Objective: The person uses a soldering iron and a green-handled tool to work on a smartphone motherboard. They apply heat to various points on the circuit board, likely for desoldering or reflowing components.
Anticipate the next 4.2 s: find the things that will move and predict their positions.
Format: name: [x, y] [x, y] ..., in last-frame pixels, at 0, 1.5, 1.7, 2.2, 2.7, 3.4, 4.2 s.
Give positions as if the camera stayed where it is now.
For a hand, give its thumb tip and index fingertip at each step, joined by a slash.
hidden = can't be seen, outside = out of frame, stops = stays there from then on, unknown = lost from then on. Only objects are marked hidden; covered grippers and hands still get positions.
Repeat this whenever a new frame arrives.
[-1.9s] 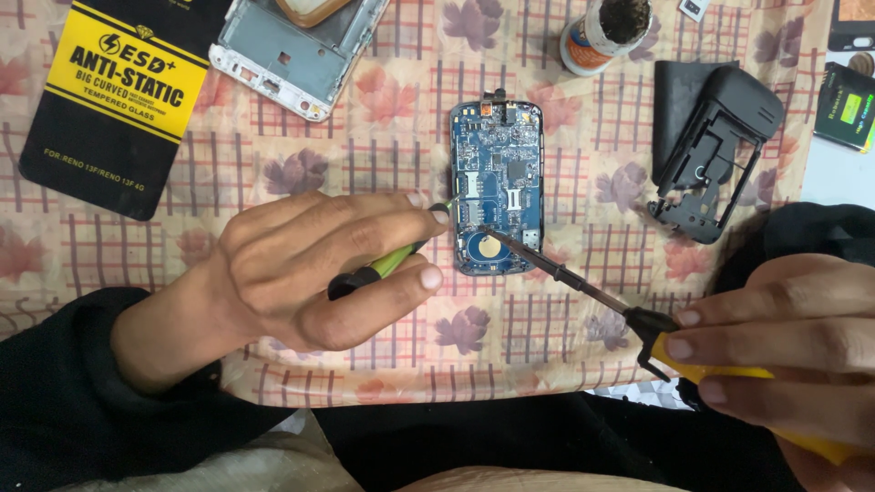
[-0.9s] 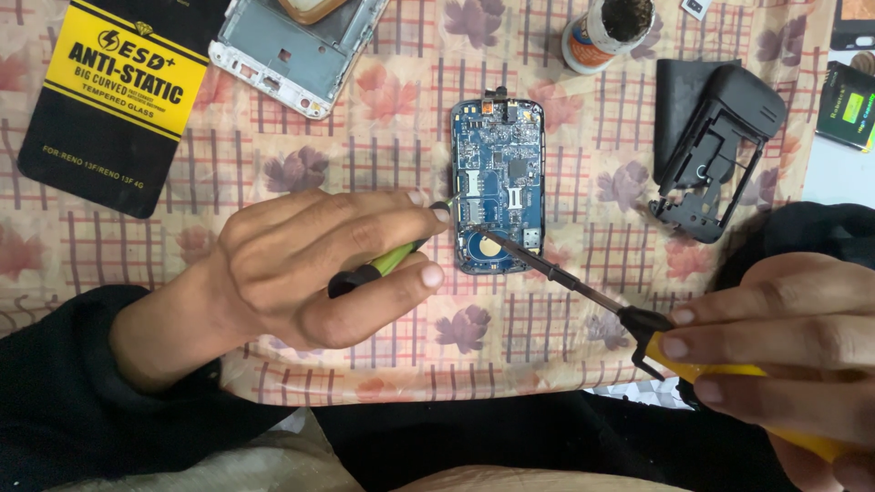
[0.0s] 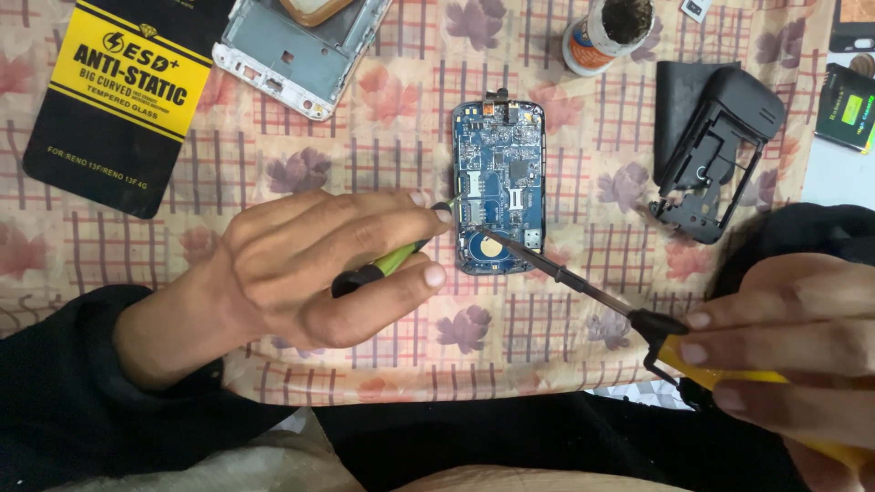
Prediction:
left hand: [413, 252]/[426, 261] [412, 254]/[429, 263] [410, 256]/[427, 266] [414, 257]/[432, 262] [413, 260]/[431, 261] [431, 261]/[435, 258] [413, 261]/[427, 261]
right hand: outside/[754, 391] [781, 460]/[725, 366] [811, 491]/[735, 381] [802, 489]/[722, 372] outside/[756, 394] outside/[727, 376] outside/[740, 396]

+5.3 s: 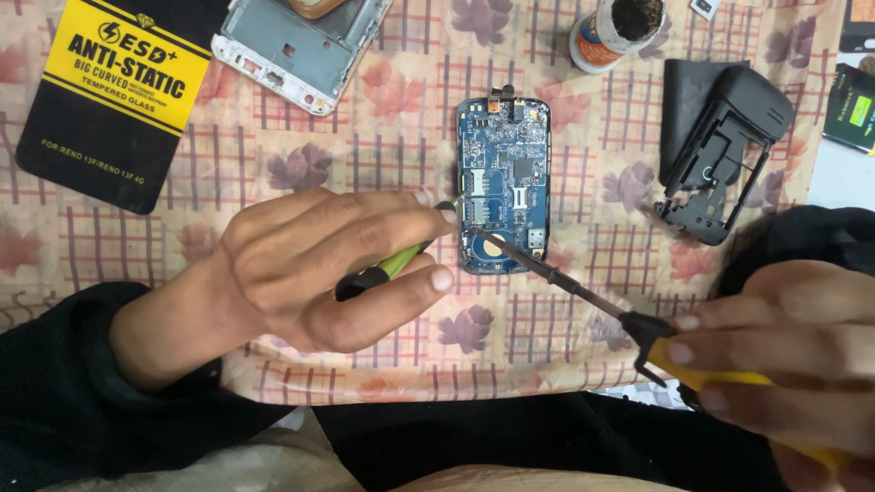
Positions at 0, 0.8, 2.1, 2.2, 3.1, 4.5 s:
yellow-handled soldering iron: [648, 331] [645, 334] [661, 333] [649, 329] [642, 333] [675, 335]
left hand: [414, 261]/[436, 267] [430, 262]/[440, 265] [428, 262]/[439, 261] [431, 262]/[446, 260] [437, 269]/[443, 264] [442, 263]/[447, 263]
right hand: [783, 448]/[740, 381] [786, 471]/[734, 382] [802, 479]/[751, 390] [774, 464]/[743, 386] [763, 452]/[725, 379] [736, 420]/[751, 389]

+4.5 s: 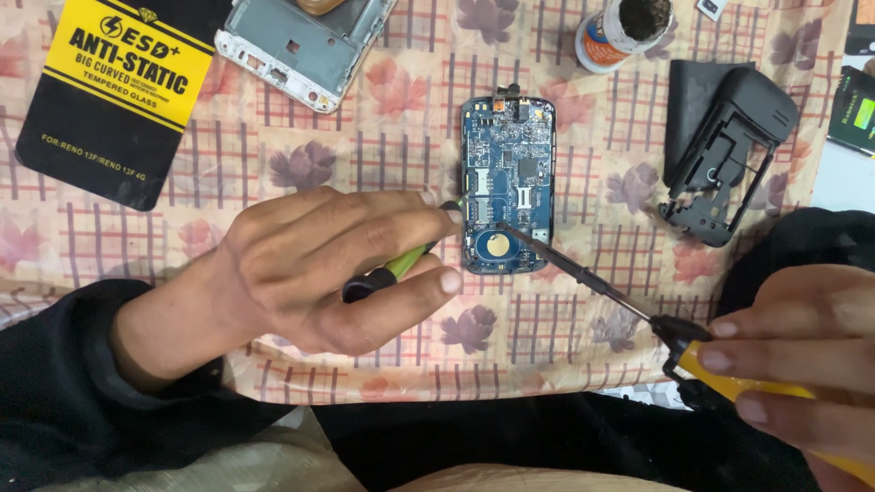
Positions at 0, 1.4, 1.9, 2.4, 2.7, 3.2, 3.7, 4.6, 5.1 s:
yellow-handled soldering iron: [678, 336] [678, 337] [682, 338] [694, 338] [705, 342] [710, 341] stops
right hand: [739, 421]/[755, 391] [727, 417]/[755, 408] [754, 448]/[764, 395] [751, 405]/[778, 391] [758, 401]/[779, 393] [761, 400]/[771, 395] [754, 404]/[775, 402] [753, 408]/[785, 398] [746, 406]/[778, 401]

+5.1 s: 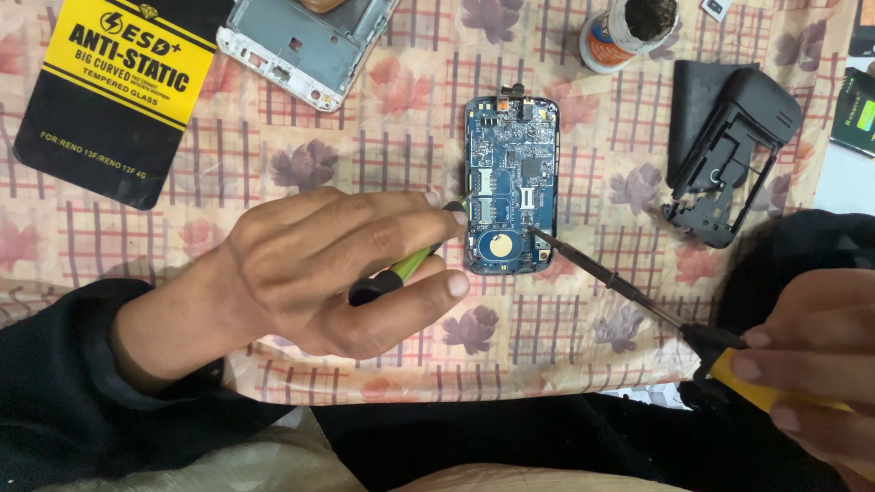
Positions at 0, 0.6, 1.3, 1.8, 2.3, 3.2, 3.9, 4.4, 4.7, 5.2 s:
yellow-handled soldering iron: [710, 344] [719, 334] [710, 316] [710, 316] [708, 327] [709, 313] [708, 332] [703, 332] [700, 333] [708, 311]
left hand: [461, 266]/[454, 272] [436, 258]/[453, 266] [444, 272]/[454, 269] [447, 269]/[457, 271] [447, 263]/[456, 269] [450, 273]/[456, 271] [447, 272]/[454, 273] [442, 272]/[451, 273] stops
right hand: [744, 403]/[776, 398] [757, 381]/[782, 369] [738, 390]/[771, 381] [748, 370]/[787, 357] [723, 376]/[770, 373] [743, 375]/[777, 368] [742, 393]/[766, 383] [752, 406]/[769, 405] [769, 426]/[784, 400] [763, 400]/[776, 389]

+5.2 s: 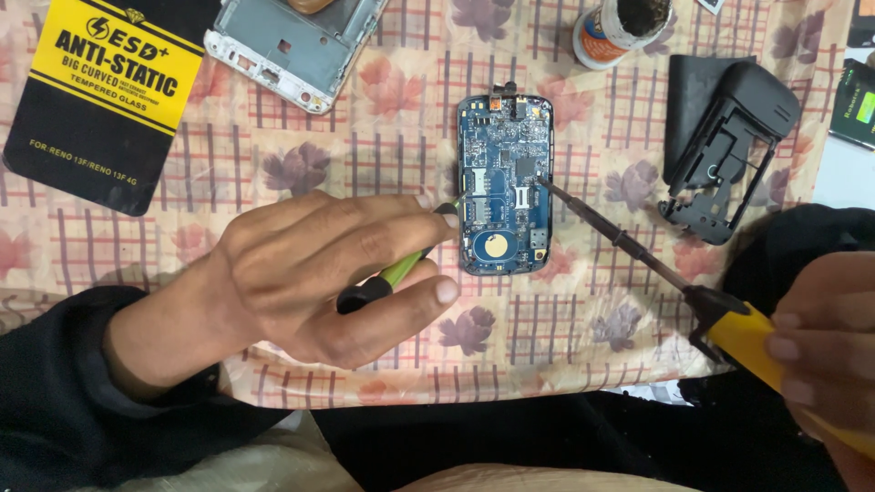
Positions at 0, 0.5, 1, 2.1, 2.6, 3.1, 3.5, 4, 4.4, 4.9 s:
yellow-handled soldering iron: [710, 307] [694, 299] [692, 298] [706, 300] [711, 290] stops
right hand: [766, 397]/[779, 386] [773, 447]/[774, 370] [762, 402]/[771, 369] [758, 390]/[783, 358] [779, 382]/[786, 350] [778, 359]/[789, 323] [771, 362]/[785, 323] [764, 360]/[782, 321] [761, 355]/[786, 320] [761, 360]/[777, 330]

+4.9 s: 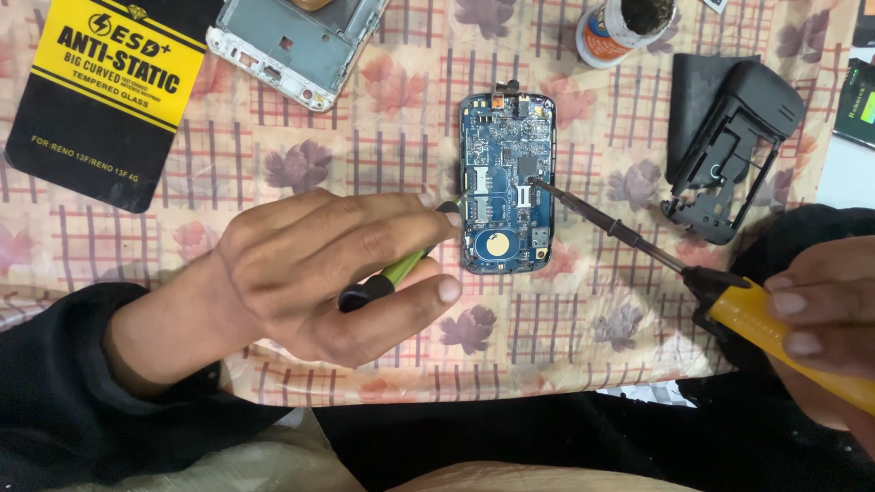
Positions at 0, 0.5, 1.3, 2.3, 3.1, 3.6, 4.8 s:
left hand: [426, 261]/[444, 271] [446, 264]/[460, 265] [451, 266]/[447, 268] [446, 278]/[444, 269] [438, 270]/[442, 270] [435, 266]/[447, 262] [448, 263]/[446, 272]
right hand: [762, 361]/[778, 330] [753, 365]/[793, 360] [761, 373]/[788, 355] [753, 375]/[792, 354] [735, 368]/[790, 355] [748, 368]/[792, 360] [769, 383]/[795, 366]

